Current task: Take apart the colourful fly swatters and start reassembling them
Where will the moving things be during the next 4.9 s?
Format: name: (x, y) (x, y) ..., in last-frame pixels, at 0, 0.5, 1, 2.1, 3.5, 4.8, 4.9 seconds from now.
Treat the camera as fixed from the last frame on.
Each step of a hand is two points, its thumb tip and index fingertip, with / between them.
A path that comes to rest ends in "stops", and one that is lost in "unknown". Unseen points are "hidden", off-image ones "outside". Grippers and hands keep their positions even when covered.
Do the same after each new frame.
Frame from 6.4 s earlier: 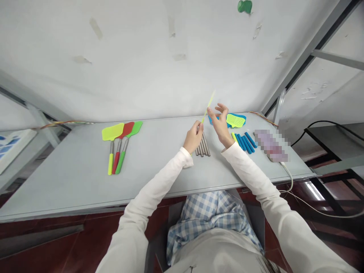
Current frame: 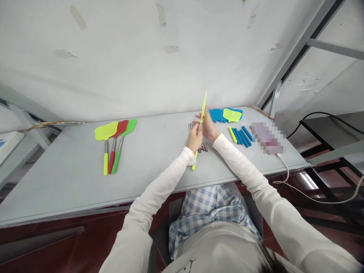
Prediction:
yellow fly swatter head: (204, 105) (204, 101) (197, 103) (198, 103) (203, 87) (236, 100) (232, 109)
yellow swatter handle grip: (195, 162) (195, 161) (193, 160) (198, 160) (200, 165) (186, 175) (189, 173)
metal swatter rod: (199, 136) (199, 135) (194, 133) (199, 135) (202, 126) (187, 131) (186, 129)
right hand: (205, 106)/(198, 113) (204, 105)/(194, 115) (201, 106)/(197, 109) (201, 106)/(198, 109) (212, 84)/(201, 91) (233, 99)/(234, 102) (231, 106)/(233, 107)

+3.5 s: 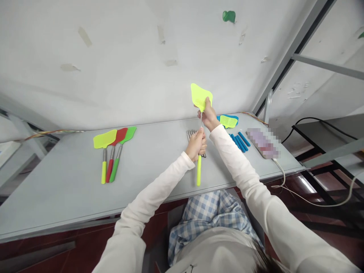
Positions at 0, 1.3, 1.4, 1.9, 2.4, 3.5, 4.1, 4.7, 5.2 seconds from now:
yellow fly swatter head: (201, 96) (233, 107) (229, 116) (223, 121) stops
yellow swatter handle grip: (199, 171) (185, 187) (188, 183) (190, 170) (183, 165) (189, 139) (171, 152) (168, 144) (191, 137)
metal swatter rod: (201, 133) (186, 139) (185, 137) (186, 128) (191, 130) (198, 131) (200, 127) (196, 141) (202, 145)
left hand: (206, 125)/(203, 138) (188, 109)/(183, 124) (189, 109)/(184, 125) (185, 101)/(184, 117) unknown
right hand: (209, 94)/(200, 100) (230, 106)/(231, 109) (228, 113)/(230, 114) (224, 120)/(229, 119) (195, 91)/(195, 105) (198, 119)/(203, 126) (203, 112)/(205, 116) (187, 137)/(187, 129) (194, 128)/(196, 130)

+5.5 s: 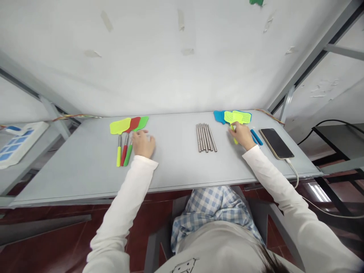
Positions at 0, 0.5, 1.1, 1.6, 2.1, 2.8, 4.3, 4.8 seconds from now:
green fly swatter head: (143, 122) (152, 124) (221, 115) (226, 118) (224, 122) (228, 123) (205, 115) (219, 130)
green swatter handle grip: (128, 155) (142, 149) (167, 138) (176, 132) (170, 134) (170, 135) (151, 132) (160, 138)
metal swatter rod: (133, 140) (145, 139) (190, 128) (197, 127) (193, 129) (193, 131) (175, 126) (185, 134)
left hand: (152, 138)/(149, 134) (147, 144)/(145, 142) (193, 132)/(197, 126) (206, 128)/(207, 129) (201, 130)/(202, 129) (202, 129)/(204, 128) (188, 125)/(189, 125) (195, 135)/(197, 132)
right hand: (231, 129)/(231, 125) (209, 135)/(209, 133) (223, 115)/(221, 107) (237, 130)/(223, 124) (241, 109)/(232, 101) (215, 125)/(209, 113) (210, 136)/(205, 136) (212, 122)/(205, 124)

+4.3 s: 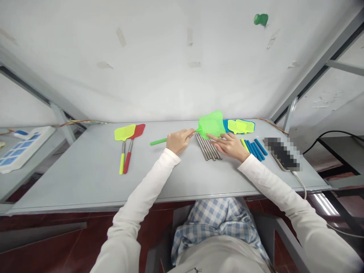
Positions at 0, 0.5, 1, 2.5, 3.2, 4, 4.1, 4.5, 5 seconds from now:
green fly swatter head: (211, 125) (225, 141) (216, 136) (233, 131) (282, 91) (247, 130) stops
green swatter handle grip: (158, 142) (168, 147) (159, 139) (161, 155) (157, 219) (194, 179) (197, 177) (214, 143) (204, 139)
metal swatter rod: (181, 136) (191, 143) (184, 136) (195, 144) (184, 169) (201, 139) (205, 139) (227, 123) (216, 130)
left hand: (193, 134)/(194, 133) (199, 143)/(202, 141) (195, 136)/(197, 135) (205, 143)/(211, 140) (201, 147)/(196, 155) (203, 121)/(202, 124) (209, 121)/(207, 124) (218, 148)/(215, 143) (203, 137)/(203, 144)
right hand: (215, 145)/(209, 144) (218, 132)/(210, 133) (221, 130)/(214, 140) (223, 133)/(216, 135) (281, 92)/(274, 91) (228, 125)/(223, 124) (216, 119)/(211, 123) (234, 101)/(232, 109) (221, 120)/(220, 125)

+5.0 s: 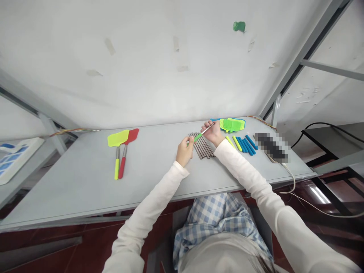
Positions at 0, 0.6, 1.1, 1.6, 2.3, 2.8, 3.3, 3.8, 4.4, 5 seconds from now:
green swatter handle grip: (197, 138) (202, 140) (199, 135) (202, 135) (184, 147) (185, 136) (199, 134) (217, 132) (229, 138) (238, 143)
metal swatter rod: (208, 128) (206, 127) (204, 120) (213, 124) (219, 136) (209, 143) (206, 144) (206, 147) stops
left hand: (196, 136)/(195, 142) (206, 139)/(201, 148) (198, 136)/(195, 146) (205, 136)/(203, 138) (187, 143)/(187, 142) (188, 135)/(188, 136) unknown
right hand: (212, 119)/(211, 124) (202, 119)/(211, 124) (198, 112)/(208, 116) (211, 114)/(216, 122) (211, 120)/(214, 122) (209, 143)/(206, 138) (202, 138)/(201, 134) (210, 130)/(210, 130) (221, 137)/(219, 135) (212, 139)/(210, 139)

